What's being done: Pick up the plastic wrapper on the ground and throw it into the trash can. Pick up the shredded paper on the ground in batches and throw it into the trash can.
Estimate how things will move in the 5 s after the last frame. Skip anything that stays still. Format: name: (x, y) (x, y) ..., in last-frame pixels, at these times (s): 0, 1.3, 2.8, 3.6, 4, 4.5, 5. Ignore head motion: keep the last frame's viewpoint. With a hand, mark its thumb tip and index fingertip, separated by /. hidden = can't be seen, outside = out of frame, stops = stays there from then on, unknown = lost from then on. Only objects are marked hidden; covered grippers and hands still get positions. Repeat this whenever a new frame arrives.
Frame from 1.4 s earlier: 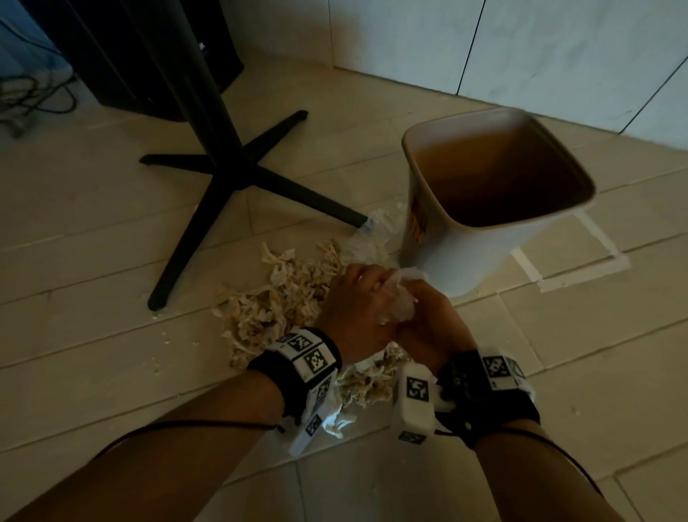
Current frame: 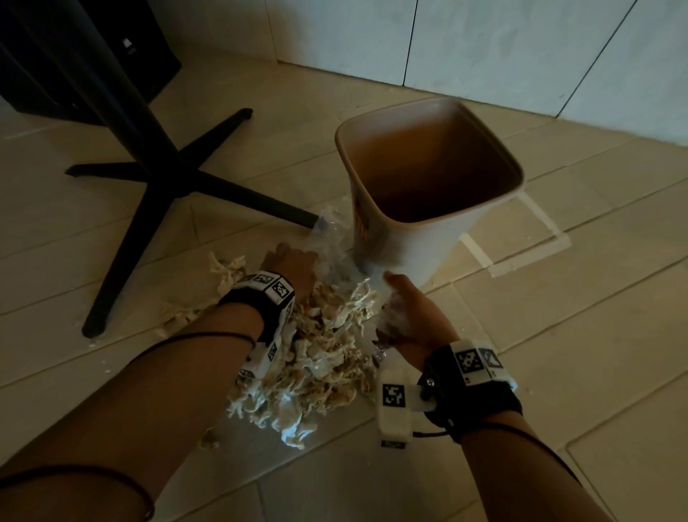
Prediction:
clear plastic wrapper: (391, 314) (350, 347) (369, 324) (427, 173) (448, 145) (418, 154) hidden
bunch of shredded paper: hidden hidden hidden hidden (304, 310) (289, 322) (267, 293)
left hand: (312, 273)/(314, 257) (356, 369)/(351, 348) (359, 328)/(375, 305) (357, 290)/(354, 294) (307, 338)/(305, 295) (276, 340)/(291, 321) (281, 297)/(270, 283)
right hand: (381, 283)/(386, 299) (340, 314)/(335, 320) (367, 288)/(334, 309) (431, 162)/(425, 158) (452, 114)/(444, 96) (404, 184)/(409, 122) (282, 173)/(273, 153)

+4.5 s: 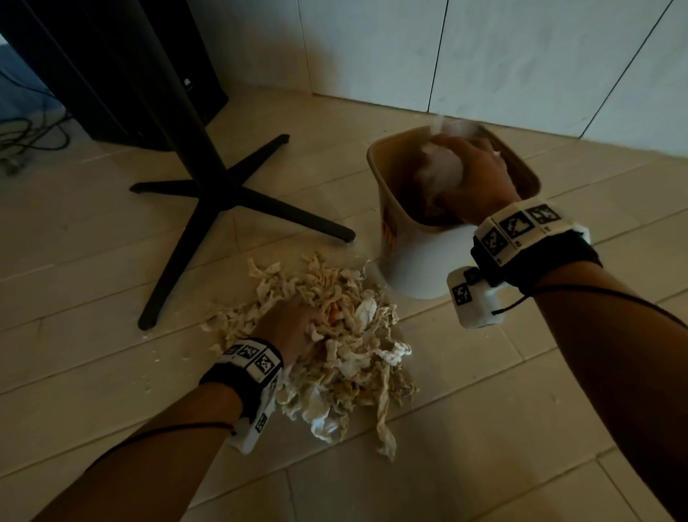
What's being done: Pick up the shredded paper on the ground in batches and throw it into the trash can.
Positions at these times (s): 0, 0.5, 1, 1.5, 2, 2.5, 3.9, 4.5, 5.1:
bunch of shredded paper: (320, 321) (305, 287) (320, 278) (330, 275) (325, 274) (357, 279) (463, 145) (443, 205) hidden
bunch of shredded paper: hidden hidden hidden hidden hidden hidden (363, 319) (372, 325) (328, 286)
left hand: (308, 336)/(322, 320) (317, 291)/(307, 279) (326, 290)/(316, 276) (350, 317)/(319, 265) (314, 288)/(314, 295) (343, 295)/(341, 275) (368, 339)/(372, 303) (363, 341)/(377, 331) (334, 298)/(330, 289)
right hand: (429, 193)/(433, 139) (328, 177)/(320, 162) (302, 276)/(302, 247) (333, 258)/(340, 254) (317, 273)/(312, 272) (339, 279)/(337, 271) (434, 150)/(434, 143) (431, 159)/(447, 136) (310, 228)/(315, 212)

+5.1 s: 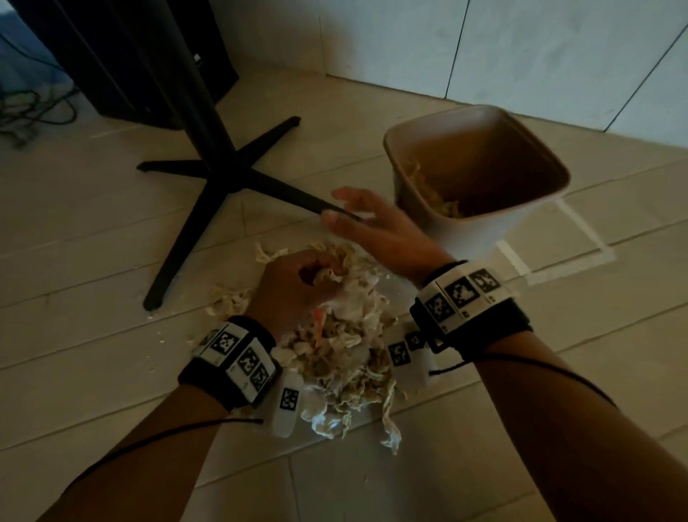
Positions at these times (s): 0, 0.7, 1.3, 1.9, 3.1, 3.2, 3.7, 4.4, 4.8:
bunch of shredded paper: (339, 274) (335, 266) (365, 258) (371, 263) (485, 114) (489, 125) (450, 184) hidden hidden
bunch of shredded paper: hidden hidden hidden hidden (408, 371) (408, 371) (401, 367) (349, 259) (337, 284)
left hand: (344, 286)/(341, 277) (342, 279)/(332, 268) (348, 326)/(345, 316) (363, 300)/(347, 266) (392, 383)/(411, 338) (387, 403)/(418, 345) (385, 362)/(400, 351) (358, 264)/(362, 248) (364, 272)/(356, 248)
right hand: (324, 212)/(329, 196) (345, 224)/(312, 258) (359, 238)/(340, 237) (340, 278)/(326, 267) (462, 139)/(457, 130) (443, 133)/(461, 130) (461, 157)/(455, 147) (336, 272)/(361, 204) (349, 242)/(326, 240)

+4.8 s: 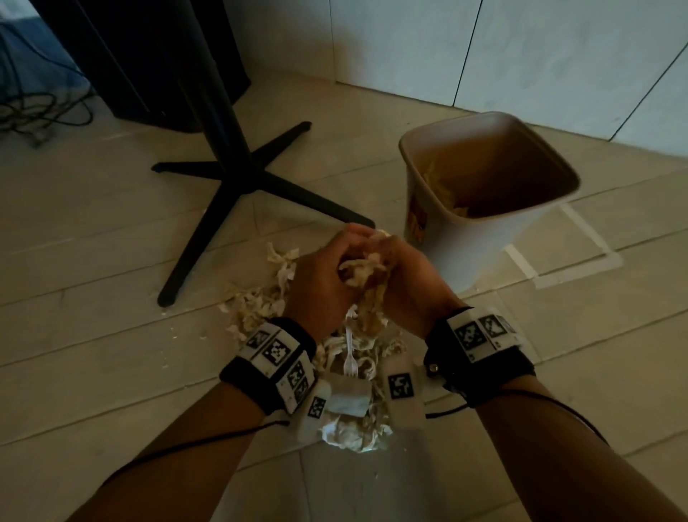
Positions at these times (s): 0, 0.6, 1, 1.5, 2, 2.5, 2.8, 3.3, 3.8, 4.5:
bunch of shredded paper: (365, 274) (357, 284) (351, 313) (399, 300) (465, 196) (535, 124) (523, 157) hidden hidden hidden
bunch of shredded paper with a small white cup: (350, 409) (350, 409) (350, 409) (350, 409) (360, 383) (355, 326) (409, 222) (514, 136) (466, 206) (466, 206)
left hand: (382, 268)/(375, 246) (358, 309)/(365, 288) (362, 301)/(361, 291) (358, 400)/(369, 338) (337, 369)/(358, 344) (365, 329)/(355, 309) (419, 231)/(405, 202) (528, 142)/(512, 118) (484, 171)/(483, 158) (337, 299)/(337, 251)
right hand: (367, 239)/(344, 238) (375, 252)/(363, 258) (354, 281)/(342, 283) (395, 245)/(396, 284) (431, 207)/(423, 189) (495, 87)/(500, 101) (506, 101)/(489, 121) (594, 121)/(573, 113) (540, 125)/(528, 119) (373, 301)/(383, 277)

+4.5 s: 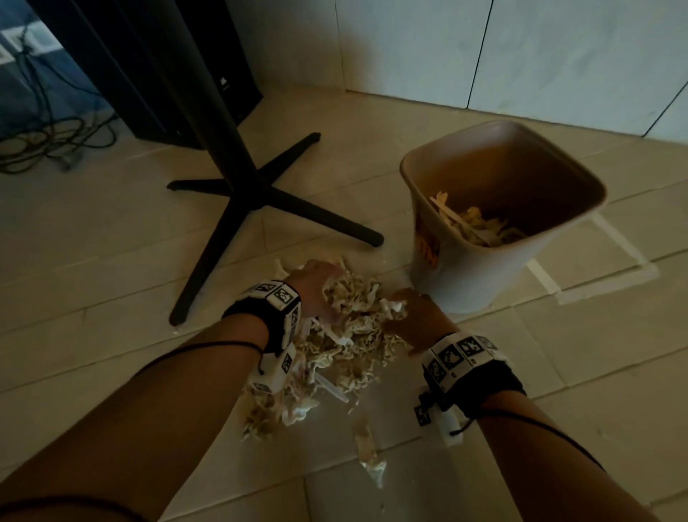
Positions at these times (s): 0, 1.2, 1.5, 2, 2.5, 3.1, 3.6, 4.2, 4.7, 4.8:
bunch of shredded paper: (360, 303) (394, 331) (394, 332) (401, 336) (399, 336) (416, 332) (403, 344) (410, 322) (422, 295) (425, 276)
left hand: (340, 321)/(342, 269) (398, 353)/(405, 334) (400, 349)/(390, 314) (402, 361)/(390, 312) (404, 360)/(397, 331) (401, 353)/(397, 312) (384, 333)/(376, 326) (372, 346)/(371, 332) (392, 332)/(383, 317) (397, 321)/(390, 307)
right hand: (378, 324)/(389, 297) (378, 295)/(372, 319) (385, 319)/(379, 326) (375, 341)/(370, 335) (382, 332)/(379, 320) (397, 329)/(394, 324) (381, 329)/(364, 331) (376, 326)/(377, 319) (386, 318)/(390, 312) (393, 302)/(392, 302)

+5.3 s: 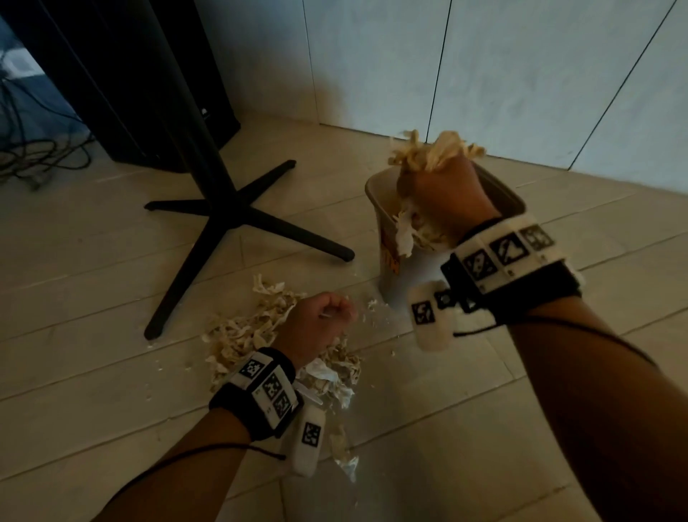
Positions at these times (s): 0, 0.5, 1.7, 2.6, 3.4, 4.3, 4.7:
bunch of shredded paper: (430, 161) (456, 162) (436, 233) stops
bunch of shredded paper: (333, 371) (333, 371) (333, 371) (340, 377) (360, 347) (370, 332) (377, 329)
left hand: (351, 310)/(351, 311) (337, 345)/(339, 350) (314, 294)/(310, 284) (333, 364)/(348, 358) (371, 364)/(358, 333) (351, 363)/(355, 359) (357, 363)/(353, 361)
right hand: (400, 184)/(392, 173) (416, 155)/(450, 154) (342, 317)/(340, 301) (368, 349)/(364, 351) (356, 348)/(347, 334) (352, 320)/(349, 323) (383, 292)/(371, 304)

